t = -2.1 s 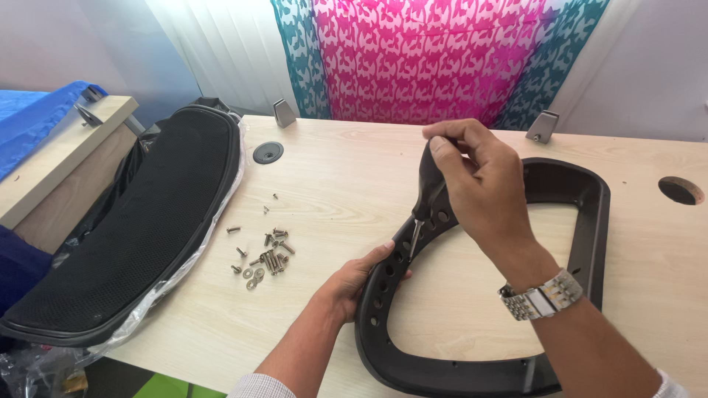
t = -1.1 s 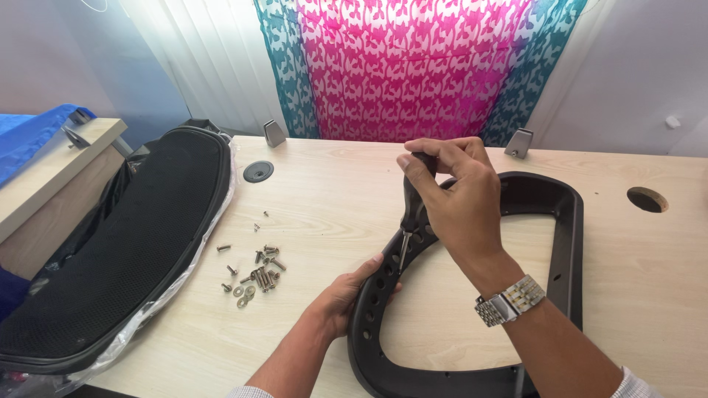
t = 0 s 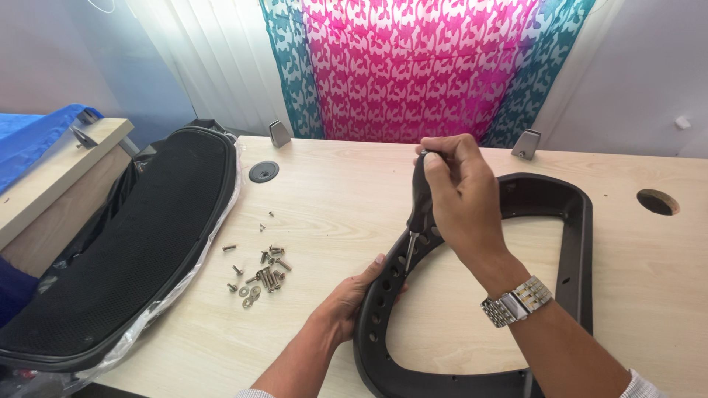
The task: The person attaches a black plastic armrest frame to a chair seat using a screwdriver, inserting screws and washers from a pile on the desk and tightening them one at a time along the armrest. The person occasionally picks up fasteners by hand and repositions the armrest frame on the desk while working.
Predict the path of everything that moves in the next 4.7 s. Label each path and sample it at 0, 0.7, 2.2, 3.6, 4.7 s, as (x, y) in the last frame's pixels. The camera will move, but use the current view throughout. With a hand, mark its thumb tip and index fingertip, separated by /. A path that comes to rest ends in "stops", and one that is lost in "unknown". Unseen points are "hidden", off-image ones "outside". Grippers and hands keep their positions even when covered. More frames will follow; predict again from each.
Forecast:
left hand: (382, 254)/(399, 282) (384, 252)/(399, 279) (384, 261)/(397, 280) (391, 268)/(399, 283) (392, 265)/(401, 281)
right hand: (426, 152)/(421, 143) (411, 159)/(413, 149) (404, 163)/(414, 162) (412, 168)/(414, 154) (419, 167)/(416, 153)

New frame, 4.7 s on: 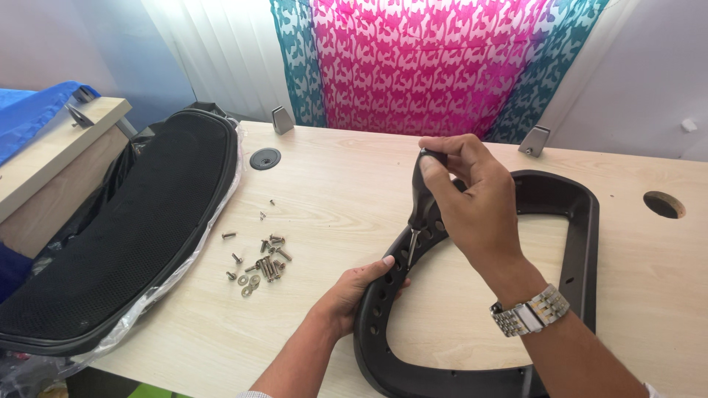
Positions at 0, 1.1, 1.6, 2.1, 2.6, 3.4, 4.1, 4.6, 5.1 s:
right hand: (426, 160)/(424, 146) (434, 157)/(426, 147) (440, 146)/(433, 143) (420, 157)/(433, 148) (420, 161)/(426, 150) (410, 168)/(424, 153) (422, 172)/(421, 151) (423, 162)/(424, 142) (419, 162)/(437, 141)

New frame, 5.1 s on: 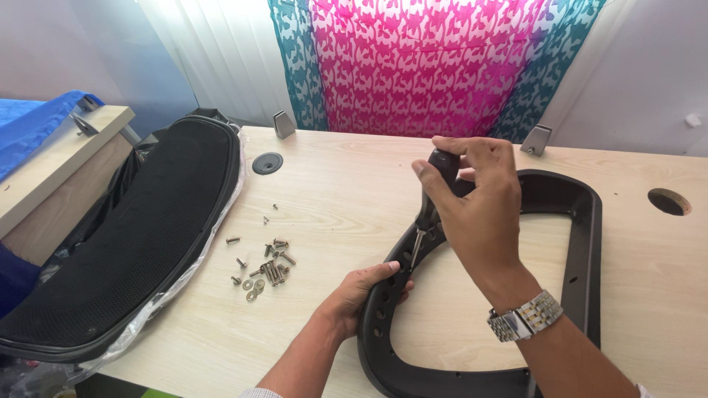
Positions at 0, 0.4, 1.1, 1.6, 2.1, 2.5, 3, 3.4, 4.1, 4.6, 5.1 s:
right hand: (420, 165)/(438, 143) (409, 166)/(427, 147) (423, 168)/(437, 147) (430, 156)/(429, 136) (422, 158)/(424, 141) (421, 162)/(429, 142) (420, 163)/(425, 144) (426, 161)/(429, 142) (432, 163)/(439, 138) (453, 161)/(443, 132) (438, 171)/(440, 140)

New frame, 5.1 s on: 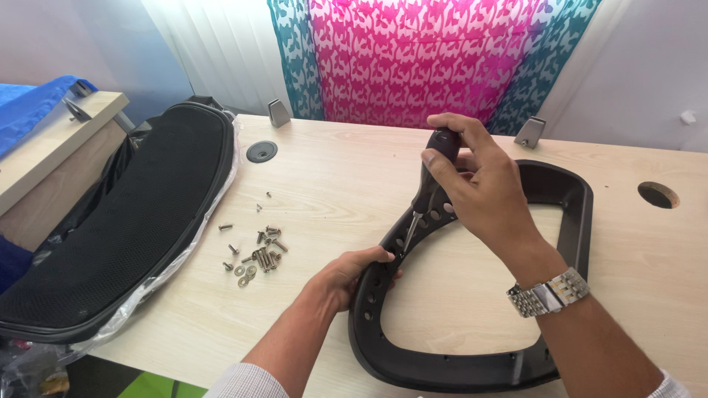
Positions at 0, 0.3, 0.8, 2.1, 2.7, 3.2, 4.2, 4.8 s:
black-handled screwdriver: (425, 193) (428, 191) (423, 194) (458, 231) (499, 279) stops
left hand: (389, 257)/(393, 269) (395, 250)/(393, 261) (396, 257)/(392, 267) (401, 261)/(395, 266) (402, 258)/(398, 266) (400, 257)/(399, 264) (396, 253)/(400, 264) (401, 247)/(389, 267)
right hand: (429, 160)/(433, 129) (427, 150)/(436, 114) (426, 161)/(437, 125) (448, 240)/(446, 217) (424, 280)/(424, 261) (407, 262)/(405, 256) (404, 256)/(407, 261) (408, 257)/(415, 258)

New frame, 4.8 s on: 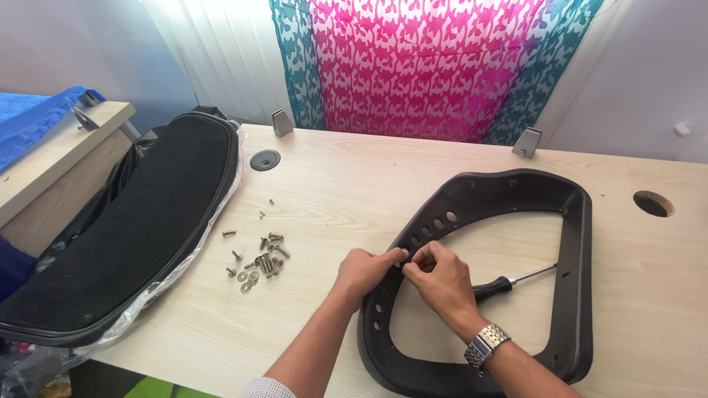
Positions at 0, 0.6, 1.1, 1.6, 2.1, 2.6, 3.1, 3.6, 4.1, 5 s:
tiny metal screw: (405, 261) (405, 258) (385, 251) (320, 240) (290, 227) (270, 219) (270, 218) hidden hidden (269, 220)
left hand: (403, 254)/(391, 275) (402, 258)/(381, 262) (384, 250)/(388, 247) (332, 238)/(331, 239) (268, 222)/(266, 224) (279, 225)/(278, 227) (281, 225)/(281, 226) stops
right hand: (409, 264)/(416, 265) (415, 242)/(409, 238) (397, 244)/(388, 244) (347, 252)/(340, 242) (345, 272)/(351, 270) (353, 271)/(359, 270) stops

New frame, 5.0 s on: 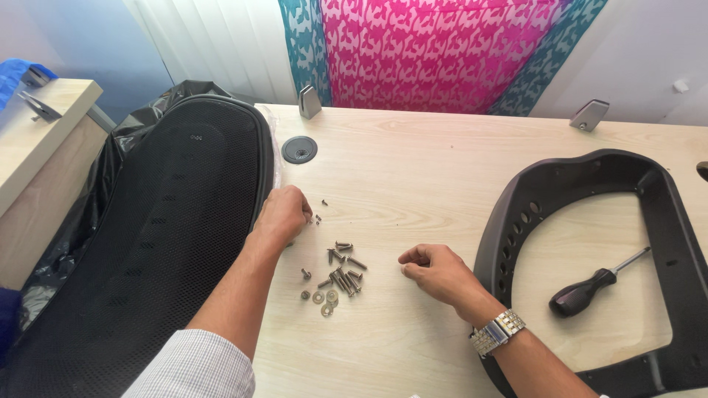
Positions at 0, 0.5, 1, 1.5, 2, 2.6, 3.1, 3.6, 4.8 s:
black plastic armrest frame: (499, 232) (499, 232) (499, 232) (499, 232) (499, 232) (496, 239) (496, 249) (512, 267) (469, 281)
black-handled screwdriver: (598, 281) (598, 281) (598, 281) (598, 281) (598, 281) (598, 281) (590, 276) (583, 272) (563, 233)
left hand: (305, 216)/(309, 214) (310, 220)/(311, 218) (314, 224)/(313, 212) (316, 221)/(316, 212) (327, 211)/(333, 186) (480, 242)/(443, 239) (483, 267)/(441, 255) (490, 280)/(438, 270) (467, 290)/(448, 327)
right hand: (404, 268)/(402, 264) (404, 266)/(404, 263) (404, 267)/(403, 263) (404, 267)/(403, 264) (408, 258)/(409, 257) (526, 268)/(554, 246) (526, 288)/(536, 277) (521, 283)/(518, 265) (490, 199)/(493, 186)

